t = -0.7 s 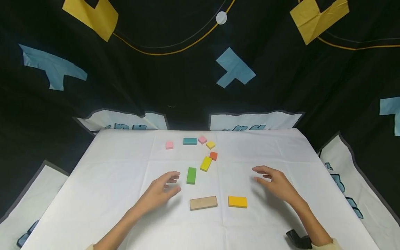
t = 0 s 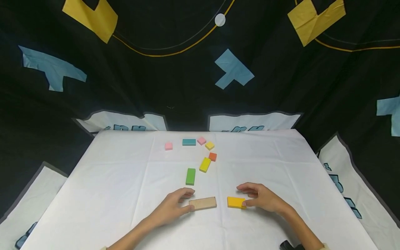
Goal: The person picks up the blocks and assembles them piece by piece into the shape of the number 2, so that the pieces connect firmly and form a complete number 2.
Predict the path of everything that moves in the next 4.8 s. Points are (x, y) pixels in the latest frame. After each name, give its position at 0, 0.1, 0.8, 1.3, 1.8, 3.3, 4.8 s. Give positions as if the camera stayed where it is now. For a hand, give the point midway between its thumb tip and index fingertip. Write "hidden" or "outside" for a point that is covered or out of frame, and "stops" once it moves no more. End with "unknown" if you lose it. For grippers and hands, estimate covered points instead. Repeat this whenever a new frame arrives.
golden yellow rectangular block: (237, 203) (237, 203) (237, 202) (236, 202) (236, 201) (236, 201) (227, 194)
right hand: (234, 195) (233, 196) (231, 200) (231, 201) (231, 202) (231, 201) (221, 194)

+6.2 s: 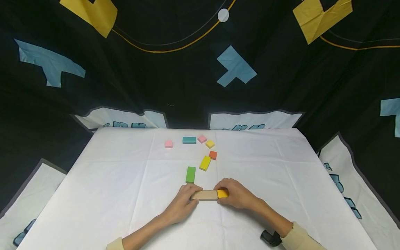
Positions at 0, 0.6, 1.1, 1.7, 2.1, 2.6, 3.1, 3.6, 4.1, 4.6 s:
green rectangular block: (191, 174) (191, 174) (191, 174) (191, 174) (191, 175) (191, 175) (191, 175) (192, 177) (195, 179) (199, 181)
left hand: (196, 193) (196, 193) (184, 176) (185, 172) (185, 172) (185, 173) (186, 174) (186, 175) (190, 178) (193, 180)

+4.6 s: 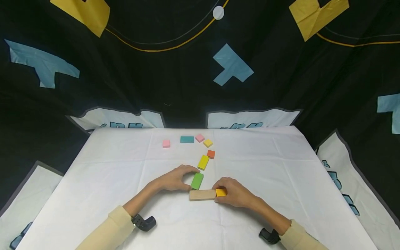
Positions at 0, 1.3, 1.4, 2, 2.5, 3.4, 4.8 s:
left hand: (191, 180) (192, 180) (192, 180) (193, 179) (191, 179) (195, 185) (195, 190)
right hand: (209, 194) (209, 195) (209, 195) (209, 195) (209, 194) (209, 194) (207, 176)

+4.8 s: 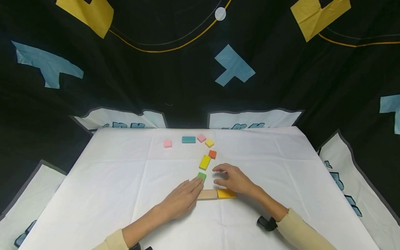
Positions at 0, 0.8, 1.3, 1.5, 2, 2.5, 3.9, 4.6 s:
right hand: (208, 176) (205, 164) (203, 162) (203, 162) (202, 163) (202, 163) (203, 167) (203, 167)

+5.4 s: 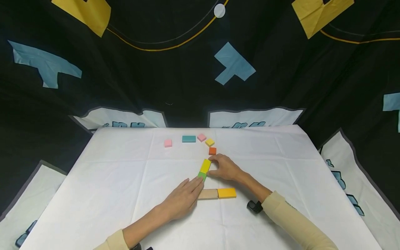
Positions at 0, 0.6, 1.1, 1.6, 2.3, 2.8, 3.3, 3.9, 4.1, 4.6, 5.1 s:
right hand: (203, 166) (203, 165) (209, 155) (209, 150) (208, 151) (208, 151) (207, 152) (205, 155) stops

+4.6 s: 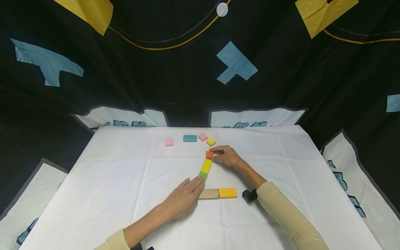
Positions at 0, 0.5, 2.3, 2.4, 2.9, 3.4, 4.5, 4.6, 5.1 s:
right hand: (205, 154) (205, 154) (205, 153) (205, 152) (208, 147) (209, 142) (205, 142) stops

